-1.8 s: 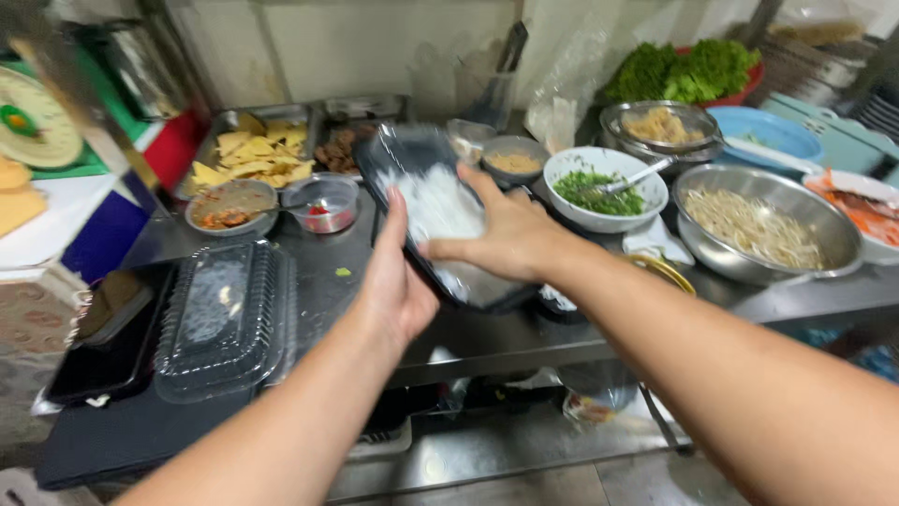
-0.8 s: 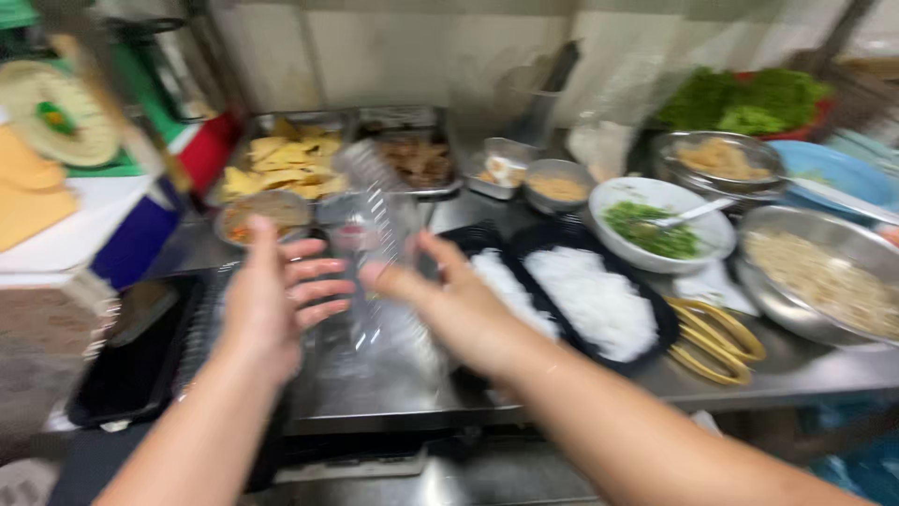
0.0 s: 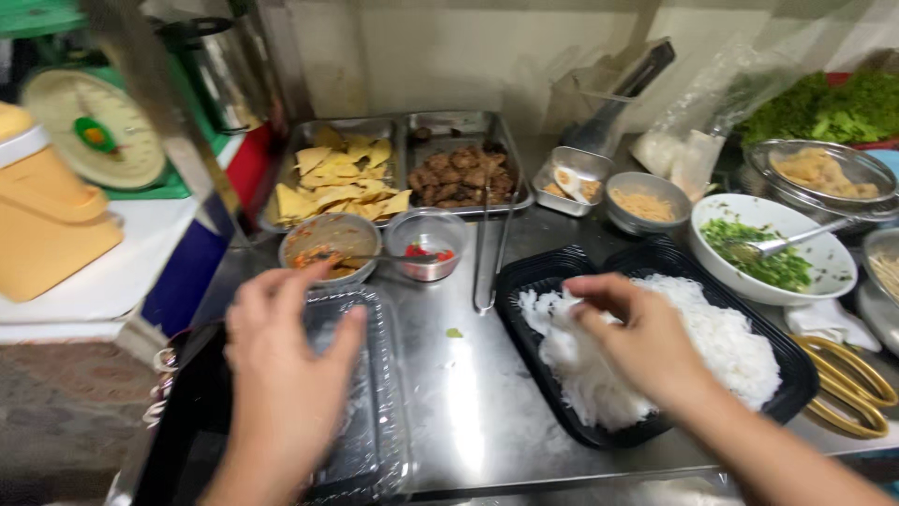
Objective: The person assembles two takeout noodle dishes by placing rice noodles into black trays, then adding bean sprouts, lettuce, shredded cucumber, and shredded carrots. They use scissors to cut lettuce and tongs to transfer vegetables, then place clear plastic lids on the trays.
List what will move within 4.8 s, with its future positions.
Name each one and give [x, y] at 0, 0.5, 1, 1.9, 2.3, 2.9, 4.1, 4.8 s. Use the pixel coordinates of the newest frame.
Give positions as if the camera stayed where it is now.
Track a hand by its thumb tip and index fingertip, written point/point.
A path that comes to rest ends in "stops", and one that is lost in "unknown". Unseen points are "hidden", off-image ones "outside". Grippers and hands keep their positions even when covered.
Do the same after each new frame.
black tray of rice noodles: [576, 349] [576, 349] [576, 349] [564, 331] [573, 359] [546, 370] [889, 272] [865, 248]
black tray of rice noodles: [714, 337] [714, 337] [687, 330] [697, 356] stops
left hand: [365, 321]/[323, 275] [622, 447]/[525, 318] [698, 445]/[642, 336] [565, 400]/[476, 336] [550, 404]/[481, 320] [478, 333]/[463, 326] [796, 212]/[836, 226] [779, 187]/[822, 201]
right hand: [569, 312]/[561, 288] [537, 324]/[536, 314] [602, 307]/[599, 275] [496, 311]/[495, 281] [519, 349]/[509, 344] [678, 253]/[661, 239] outside outside

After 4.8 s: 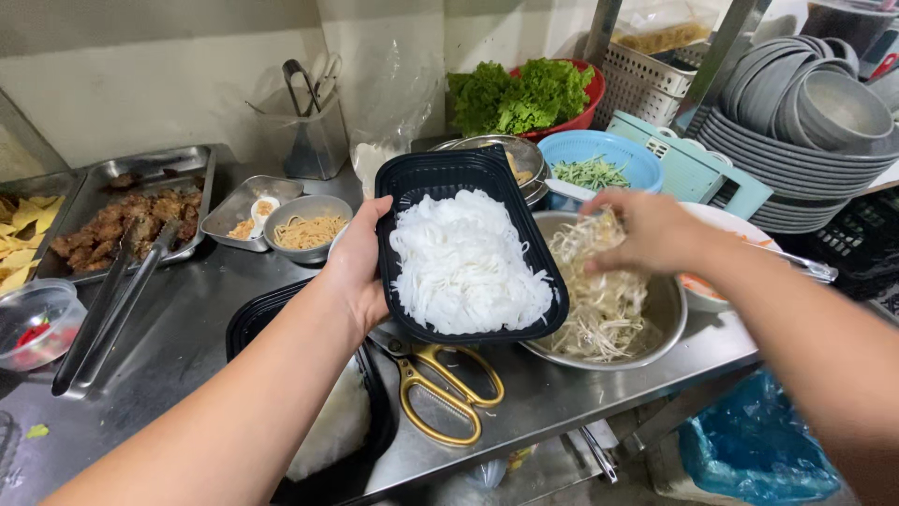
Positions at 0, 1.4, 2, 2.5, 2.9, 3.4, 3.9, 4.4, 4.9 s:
black tray of rice noodles: [466, 246] [452, 251] [467, 253] [463, 254] [458, 251] [520, 288] [499, 295] [462, 295] [184, 297]
handful of bean sprouts: [601, 260] [630, 269] [644, 278] [717, 81] [697, 149] [541, 141] [493, 206] [432, 204] [275, 210]
left hand: [392, 198]/[437, 205] [389, 200]/[435, 208] [407, 198]/[452, 208] [410, 197]/[457, 211] [410, 191]/[458, 209] [471, 198]/[522, 220] [454, 206]/[507, 228] [426, 212]/[476, 231] [265, 243]/[320, 250]
right hand: [595, 273]/[593, 217] [632, 256]/[624, 245] [650, 266]/[644, 253] [767, 65]/[763, 60] [707, 154]/[700, 144] [575, 133]/[571, 109] [519, 215]/[504, 178] [470, 212]/[465, 191] [582, 85]/[587, 71]

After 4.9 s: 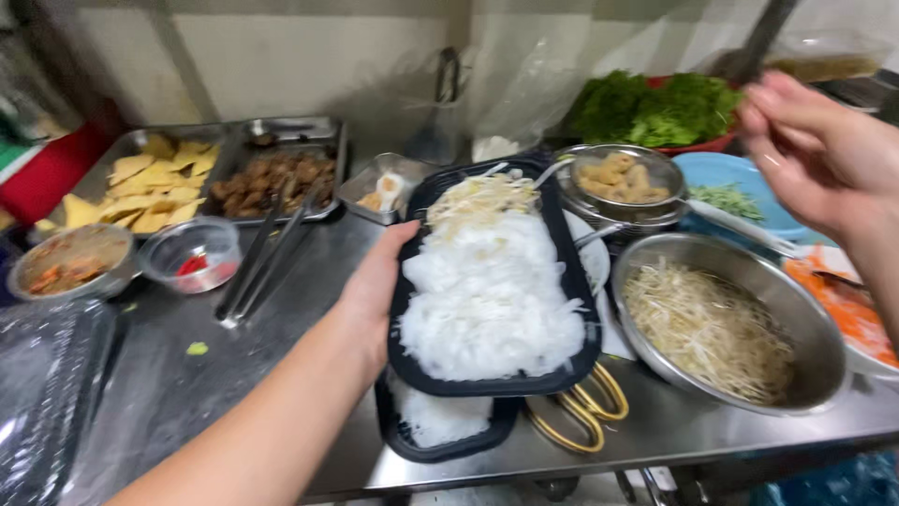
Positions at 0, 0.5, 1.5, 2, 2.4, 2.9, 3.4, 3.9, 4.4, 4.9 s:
black tray of rice noodles: [492, 278] [263, 377] [347, 384] stops
black tray of rice noodles: [442, 408] [442, 408] [433, 363] [464, 377] [430, 381] [529, 231] [609, 247] [640, 252] [658, 253] [670, 297]
handful of bean sprouts: [482, 200] [274, 313] [282, 313] stops
handful of bean sprouts: hidden hidden [735, 348] [737, 288] [741, 285] [749, 283] [767, 257] [789, 309] [797, 338] [858, 196]
left hand: [416, 223]/[463, 239] [215, 322]/[246, 341] [364, 327]/[351, 327] [408, 329]/[388, 317] [340, 317]/[339, 322] [438, 177]/[472, 184] [526, 185]/[569, 200] [569, 184]/[606, 206] [585, 173]/[634, 206] [610, 197]/[661, 245]
right hand: [768, 110]/[774, 96] [675, 321]/[674, 278] [721, 376]/[684, 292] [731, 301]/[730, 279] [739, 285]/[722, 273] [723, 288]/[725, 279] [730, 279]/[744, 261] [785, 294]/[790, 287] [793, 323]/[798, 305] [832, 207]/[835, 196]

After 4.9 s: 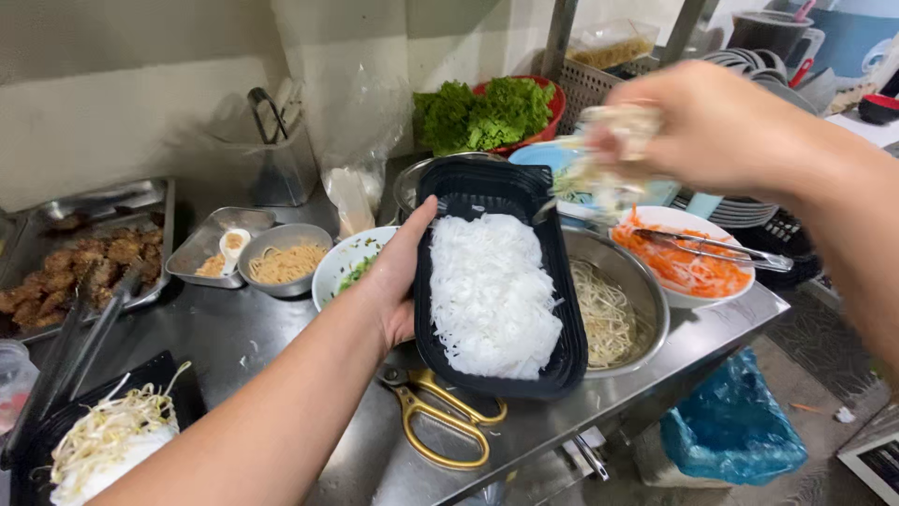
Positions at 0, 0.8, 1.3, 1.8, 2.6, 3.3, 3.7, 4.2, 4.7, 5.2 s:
black tray of rice noodles: [110, 443] [110, 443] [110, 443] [110, 443] [173, 466] [99, 502] stops
black tray of rice noodles: [494, 278] [461, 307] [416, 333] [310, 383] [315, 401] [304, 396] stops
handful of bean sprouts: [611, 157] [438, 215] [373, 246] [256, 321] [253, 338] stops
bunch of green lettuce leaves: hidden hidden hidden hidden hidden [503, 98] [489, 104] [534, 60] [381, 127] [149, 357]
left hand: [436, 199]/[494, 231] [375, 226]/[442, 239] [315, 272]/[388, 272] [209, 345]/[288, 337] [115, 451]/[91, 477] [397, 184]/[387, 189] [442, 139]/[441, 146] [503, 109]/[455, 34] [388, 160]/[397, 167] [181, 326]/[194, 327]
right hand: [599, 169]/[602, 160] [457, 211]/[427, 151] [342, 173]/[302, 154] [345, 303]/[352, 278] [375, 369]/[375, 347] [501, 86]/[491, 70] [486, 91]/[468, 82] [542, 49]/[526, 53] [453, 78]/[427, 72] [218, 301]/[136, 273]

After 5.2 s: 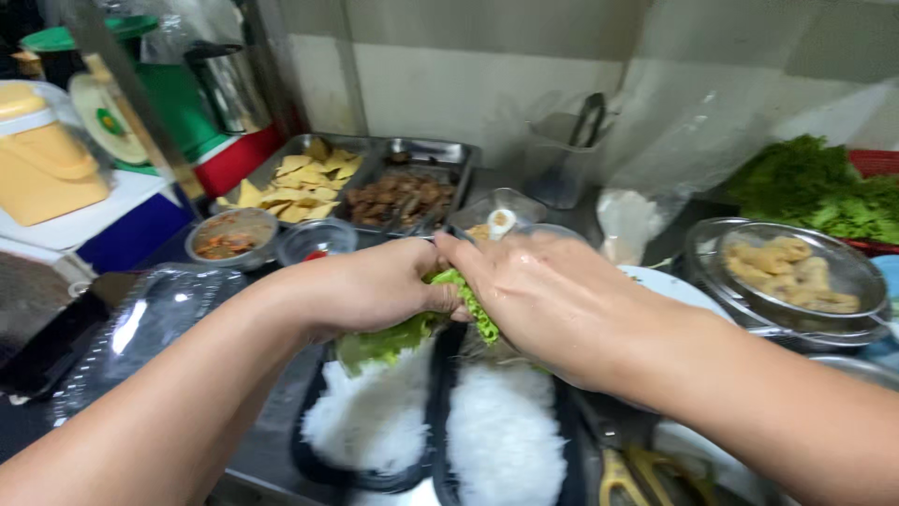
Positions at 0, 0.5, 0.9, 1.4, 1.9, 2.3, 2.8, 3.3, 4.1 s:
bunch of green lettuce leaves: [428, 316] [373, 309] [398, 341] [456, 346] [413, 331] [444, 305] [440, 267] [475, 237] [482, 328]
white-handled scissors: hidden hidden hidden hidden hidden hidden [641, 102] [744, 128] [560, 346]
left hand: [460, 303]/[464, 305] [323, 212]/[358, 245] [440, 326]/[455, 328] [483, 348]/[504, 342] [451, 367]/[443, 352] [457, 328]/[447, 310] [465, 282]/[467, 272] [520, 199]/[526, 226] [542, 334]/[552, 338]
right hand: [503, 300]/[460, 247] [396, 251]/[385, 273] [405, 335]/[459, 261] [596, 495]/[620, 473] [580, 339]/[587, 308] [617, 55]/[631, 81] [615, 65]/[618, 65] [791, 121]/[817, 110] [580, 355]/[531, 349]

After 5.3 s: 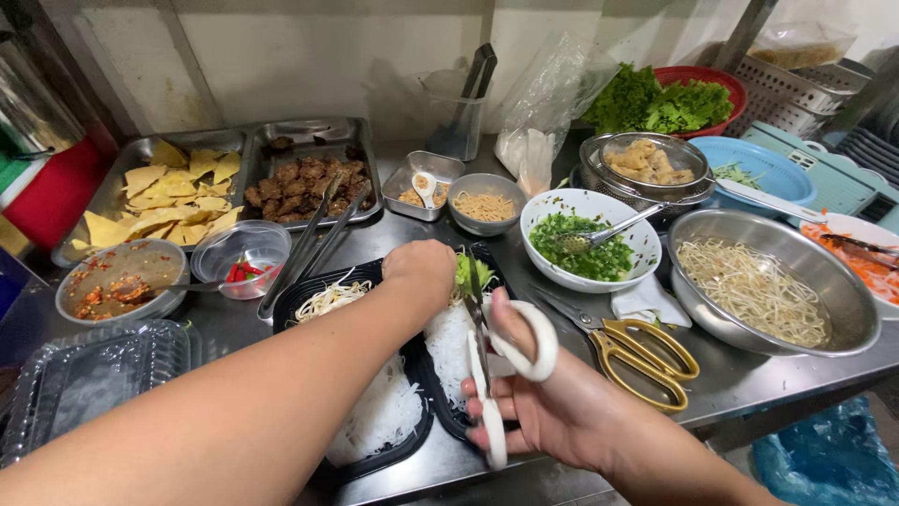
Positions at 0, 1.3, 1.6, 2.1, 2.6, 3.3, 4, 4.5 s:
bunch of green lettuce leaves: [464, 273] [455, 275] [456, 274] [437, 271] [442, 276] [353, 292] [336, 289] [350, 298]
white-handled scissors: [492, 344] [486, 351] [479, 337] [496, 355] [475, 342] [380, 347] [377, 361] [373, 355]
left hand: [432, 281]/[438, 274] [426, 278]/[425, 276] [428, 280]/[431, 267] [402, 292]/[409, 266] [418, 294]/[422, 271] [333, 306]/[334, 293] [309, 310]/[311, 292] [316, 319]/[318, 302]
right hand: [498, 298]/[473, 361] [496, 298]/[471, 357] [475, 298]/[464, 338] [509, 311]/[478, 370] [466, 309]/[457, 341] [364, 304]/[362, 358] [373, 309]/[367, 365] [355, 322]/[352, 354]

